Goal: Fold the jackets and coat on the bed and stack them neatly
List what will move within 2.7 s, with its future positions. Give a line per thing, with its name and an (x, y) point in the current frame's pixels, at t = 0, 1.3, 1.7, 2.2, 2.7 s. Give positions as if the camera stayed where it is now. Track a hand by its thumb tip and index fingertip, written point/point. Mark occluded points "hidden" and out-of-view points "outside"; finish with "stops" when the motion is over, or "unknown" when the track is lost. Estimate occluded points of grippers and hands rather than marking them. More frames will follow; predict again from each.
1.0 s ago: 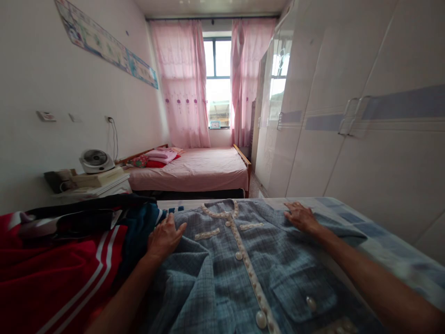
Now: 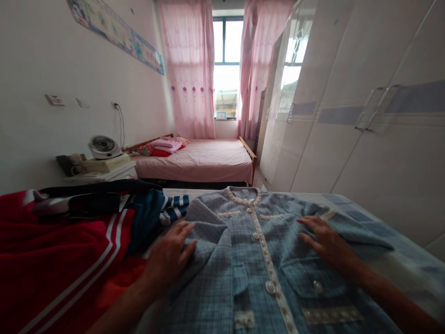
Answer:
light blue tweed jacket with white trim: (261, 258) (268, 273) (268, 276) (268, 290) (268, 290)
left hand: (193, 236)/(195, 222) (182, 271)/(181, 264) (211, 304)/(221, 286) outside/(155, 321) outside
right hand: (301, 231)/(296, 220) (311, 308)/(294, 288) (323, 293)/(302, 269) (369, 322)/(356, 294) outside/(393, 312)

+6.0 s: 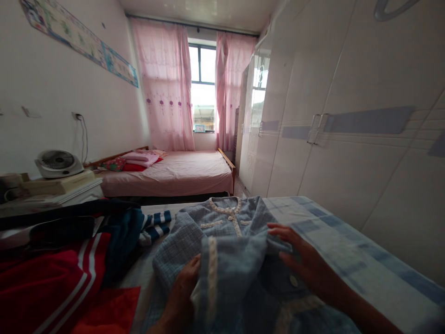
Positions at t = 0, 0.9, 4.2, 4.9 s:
light blue tweed jacket with white trim: (240, 264) (240, 278) (243, 292) (240, 292)
left hand: (206, 272)/(216, 260) outside (147, 284)/(156, 278) (166, 278)/(168, 259)
right hand: (281, 250)/(270, 234) (298, 272)/(287, 273) (317, 247)/(308, 239) (229, 259)/(228, 238)

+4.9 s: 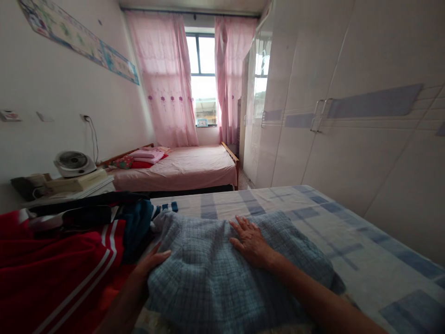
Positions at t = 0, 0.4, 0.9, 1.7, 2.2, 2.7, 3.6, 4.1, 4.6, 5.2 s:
light blue tweed jacket with white trim: (240, 267) (275, 261) (286, 261) (276, 257) (277, 262) (267, 255) (298, 169) (299, 194) (289, 199) (289, 199)
left hand: (174, 252)/(175, 239) (261, 212)/(250, 194) (247, 235)/(246, 219) (288, 302)/(301, 291) (262, 300)/(267, 269) (267, 305)/(279, 288) unknown
right hand: (230, 240)/(230, 223) (284, 237)/(270, 231) (324, 240)/(317, 226) (274, 243)/(270, 229) (327, 258)/(324, 257) (305, 271)/(293, 263) (316, 172)/(313, 172) (318, 204)/(329, 200) (242, 254)/(239, 240) (242, 256)/(235, 247)

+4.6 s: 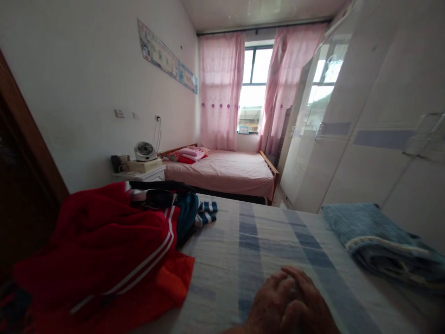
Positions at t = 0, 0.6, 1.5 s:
right hand: (289, 288)/(283, 269) (288, 291)/(278, 275) (284, 288)/(277, 276)

